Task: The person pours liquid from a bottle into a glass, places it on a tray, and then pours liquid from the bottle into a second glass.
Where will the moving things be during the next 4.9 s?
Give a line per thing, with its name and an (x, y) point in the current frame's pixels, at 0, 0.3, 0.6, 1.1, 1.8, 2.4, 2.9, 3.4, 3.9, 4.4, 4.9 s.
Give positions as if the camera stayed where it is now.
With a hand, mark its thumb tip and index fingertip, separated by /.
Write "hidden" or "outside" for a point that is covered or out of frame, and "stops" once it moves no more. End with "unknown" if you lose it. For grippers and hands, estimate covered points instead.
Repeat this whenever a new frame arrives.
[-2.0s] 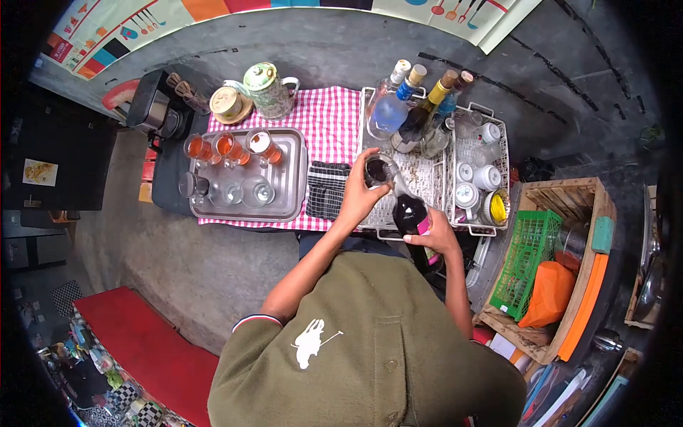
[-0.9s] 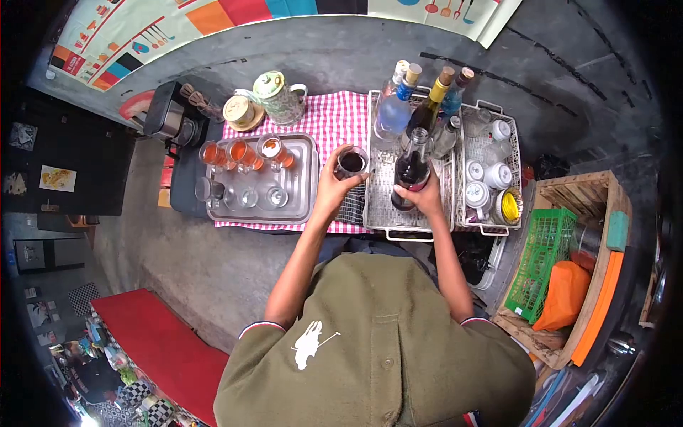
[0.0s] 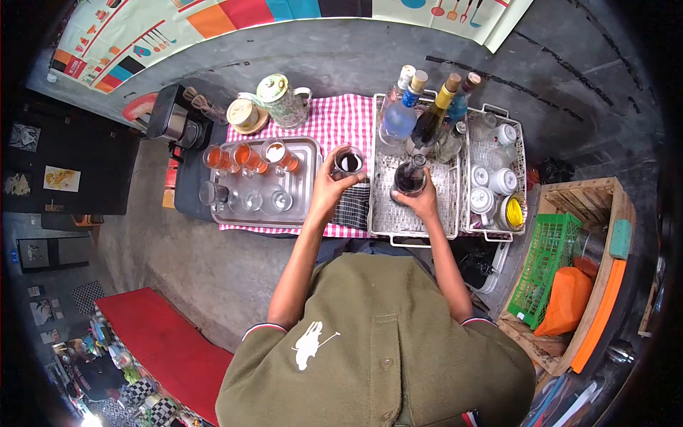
short clear glass: (348, 162) (348, 161) (349, 158) (350, 161) (349, 168) (351, 183) (338, 205) (281, 208) (218, 203) (207, 198) (213, 198)
left hand: (363, 177)/(348, 148) (363, 174)/(350, 146) (362, 172)/(349, 145) (363, 174)/(351, 145) (363, 185)/(352, 153) (363, 201)/(354, 166) (348, 223)/(339, 188) (267, 218)/(272, 190) (183, 210)/(198, 199) (199, 210)/(195, 197) (222, 204)/(211, 182)
right hand: (393, 192)/(412, 168) (395, 197)/(414, 172) (396, 200)/(415, 170) (397, 203)/(418, 170) (401, 203)/(429, 165) (398, 228)/(407, 209) (338, 225)/(343, 186) (275, 226)/(285, 192) (215, 217)/(220, 187) (205, 212)/(208, 183) (209, 210)/(214, 183)

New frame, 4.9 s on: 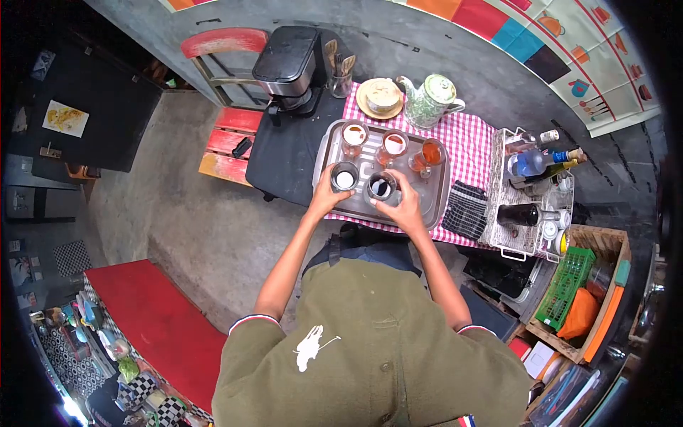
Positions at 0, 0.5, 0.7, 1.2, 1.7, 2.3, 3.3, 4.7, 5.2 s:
short clear glass: (382, 188) (380, 189) (379, 189) (372, 190) (364, 188) (373, 196) (368, 206) (374, 216) (375, 218)
clear glass with dark drink: (344, 178) (345, 177) (345, 177) (341, 179) (343, 185) (357, 192) (356, 202) (363, 210) (364, 212)
left hand: (353, 192)/(337, 162) (358, 190)/(337, 165) (357, 189)/(339, 162) (353, 192)/(338, 164) (357, 201)/(342, 167) (366, 207)/(353, 170) (357, 212)/(352, 182) (369, 221)/(360, 192) (371, 223)/(361, 194)
right hand: (373, 201)/(388, 171) (371, 204)/(385, 173) (369, 204)/(383, 173) (364, 207)/(377, 173) (355, 209)/(367, 167) (360, 212)/(377, 176) (356, 220)/(373, 187) (364, 230)/(378, 197) (365, 233)/(378, 199)

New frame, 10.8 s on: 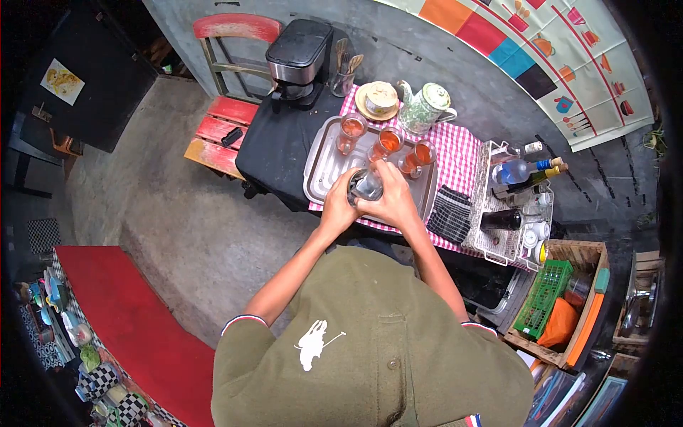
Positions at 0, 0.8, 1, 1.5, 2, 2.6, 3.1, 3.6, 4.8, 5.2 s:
short clear glass: (369, 185) (369, 182) (368, 182) (365, 181) (363, 183) (363, 183) (369, 178) (374, 171) (358, 176) (374, 182)
clear glass with dark drink: (357, 189) (360, 187) (360, 187) (357, 186) (355, 187) (353, 186) (351, 177) (340, 166) stops
left hand: (367, 202)/(357, 169) (369, 203)/(357, 166) (369, 204)/(357, 166) (369, 203)/(357, 166) (366, 202)/(353, 166) (365, 201)/(351, 165) (360, 195)/(345, 158) (355, 179)/(333, 150) (342, 177)/(319, 145) (355, 179)/(350, 150)
right hand: (362, 201)/(373, 165) (364, 200)/(374, 162) (365, 200)/(373, 161) (363, 203)/(373, 163) (362, 205)/(373, 163) (361, 202)/(373, 169) (360, 195)/(375, 164) (361, 182)/(380, 157) (350, 191)/(360, 164) (363, 198)/(375, 167)

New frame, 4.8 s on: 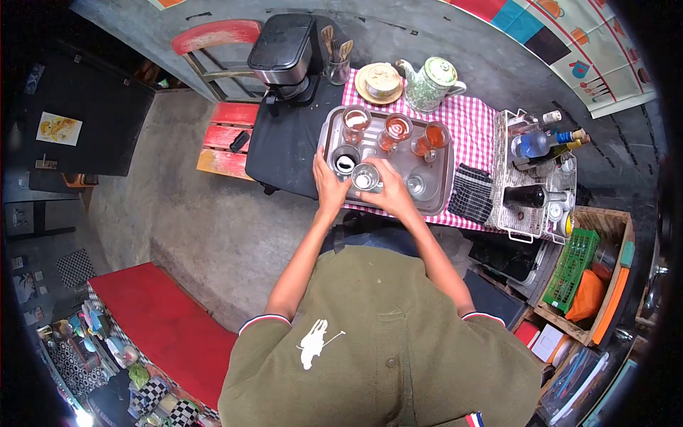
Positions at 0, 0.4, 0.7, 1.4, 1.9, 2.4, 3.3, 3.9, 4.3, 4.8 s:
short clear glass: (366, 177) (383, 184) (421, 191) (485, 205) (503, 199) (506, 200) (524, 190) (531, 192) (534, 198) (528, 198)
left hand: (352, 175)/(322, 147) (364, 178)/(354, 150) (399, 186)/(405, 165) (469, 217)/(477, 191) (498, 213)/(500, 184) (499, 213)/(509, 187) (522, 204)/(527, 178) (533, 201)/(531, 178) (538, 208)/(533, 184) (533, 208)/(528, 184)
right hand: (360, 194)/(366, 163) (372, 203)/(382, 167) (409, 207)/(424, 175) (481, 217)/(492, 191) (500, 210)/(509, 186) (501, 214)/(516, 190) (533, 215)/(535, 201) (542, 209)/(553, 189) (538, 198)/(544, 185) (540, 191)/(541, 185)

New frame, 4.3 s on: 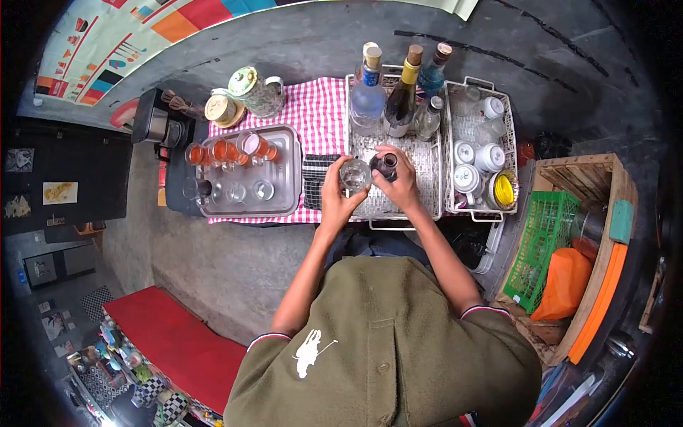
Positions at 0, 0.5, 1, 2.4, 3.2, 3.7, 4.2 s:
dark bottle with pink label: (385, 168) (387, 171) (406, 190) (422, 220) stops
right hand: (374, 173)/(380, 152) (377, 161)/(379, 152) (377, 181)/(393, 175) (377, 209)/(396, 201) (375, 210)/(395, 201) stops

